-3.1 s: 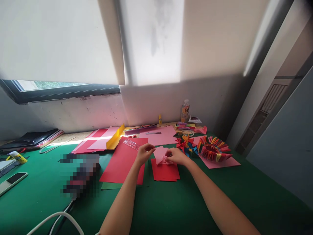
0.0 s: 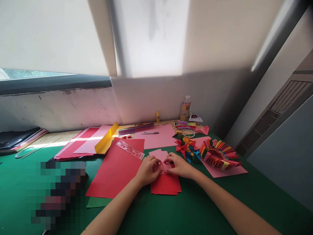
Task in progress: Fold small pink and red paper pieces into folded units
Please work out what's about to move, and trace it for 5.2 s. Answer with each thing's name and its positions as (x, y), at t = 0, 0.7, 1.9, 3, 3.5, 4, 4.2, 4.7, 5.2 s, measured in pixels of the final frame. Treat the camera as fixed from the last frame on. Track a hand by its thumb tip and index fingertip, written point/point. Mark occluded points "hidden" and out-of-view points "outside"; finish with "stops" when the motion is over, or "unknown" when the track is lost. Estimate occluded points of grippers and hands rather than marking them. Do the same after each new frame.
small folded pink paper: (163, 168) (162, 163) (161, 162) (161, 163) (159, 163) (158, 164) (159, 164) stops
left hand: (160, 168)/(162, 165) (157, 161)/(160, 161) (160, 161)/(158, 160) (161, 163)/(160, 161) (160, 164)/(158, 159) (158, 162)/(157, 159) (157, 159)/(157, 159) (159, 162)/(159, 160) (161, 163)/(159, 160)
right hand: (166, 172)/(165, 166) (164, 161)/(165, 162) (163, 161)/(163, 158) (164, 161)/(162, 162) (163, 163)/(160, 164) (163, 163)/(160, 164) (163, 165)/(160, 165) (164, 165)/(160, 165) (162, 161)/(162, 162)

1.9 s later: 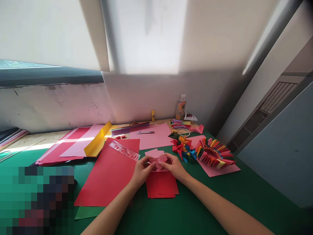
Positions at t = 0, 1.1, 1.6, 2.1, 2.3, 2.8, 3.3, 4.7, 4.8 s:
right hand: (159, 162)/(159, 159) (161, 163)/(159, 163) (160, 165)/(156, 165) (160, 165)/(157, 165) (159, 166)/(157, 166) (161, 166)/(156, 166) (159, 162)/(159, 163) (158, 164)/(159, 166) (158, 164)/(160, 166)

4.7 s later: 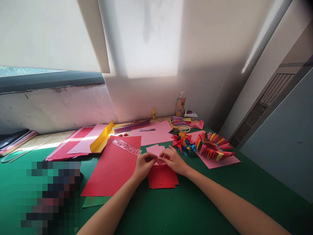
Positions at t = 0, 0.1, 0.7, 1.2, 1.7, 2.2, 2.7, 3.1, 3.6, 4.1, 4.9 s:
left hand: (159, 159)/(158, 158) (158, 158)/(158, 154) (156, 157)/(159, 155) (153, 154)/(153, 153) (155, 155)/(154, 153) (156, 157)/(157, 156) (157, 155)/(157, 156) (158, 157)/(156, 156) (158, 157)/(158, 157) (159, 159)/(158, 158) (158, 157)/(157, 157)
right hand: (159, 158)/(160, 160) (159, 158)/(160, 160) (161, 156)/(162, 158) (163, 150)/(165, 144) (161, 156)/(158, 152) (161, 156)/(158, 153) (161, 157)/(158, 159) (162, 157)/(159, 159) (159, 157)/(158, 156) (159, 159)/(158, 157) (159, 156)/(159, 159)

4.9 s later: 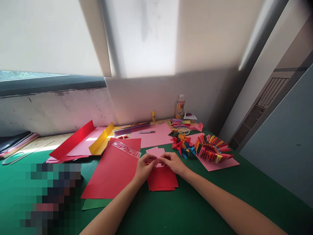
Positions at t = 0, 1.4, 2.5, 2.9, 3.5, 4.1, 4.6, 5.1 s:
small folded pink paper: (158, 162) (155, 159) (153, 159) (155, 159) (154, 159) (153, 158) (154, 156) (154, 159)
left hand: (157, 159)/(156, 159) (156, 157)/(152, 150) (158, 159)/(152, 149) (159, 160)/(152, 149) (159, 161)/(154, 150) (160, 162)/(154, 150) (156, 156)/(154, 156) (153, 154)/(154, 152)

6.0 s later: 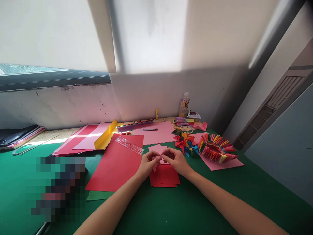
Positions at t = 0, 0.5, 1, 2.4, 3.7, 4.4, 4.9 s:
small folded pink paper: (157, 163) (157, 164) (156, 164) (158, 162) (161, 158) stops

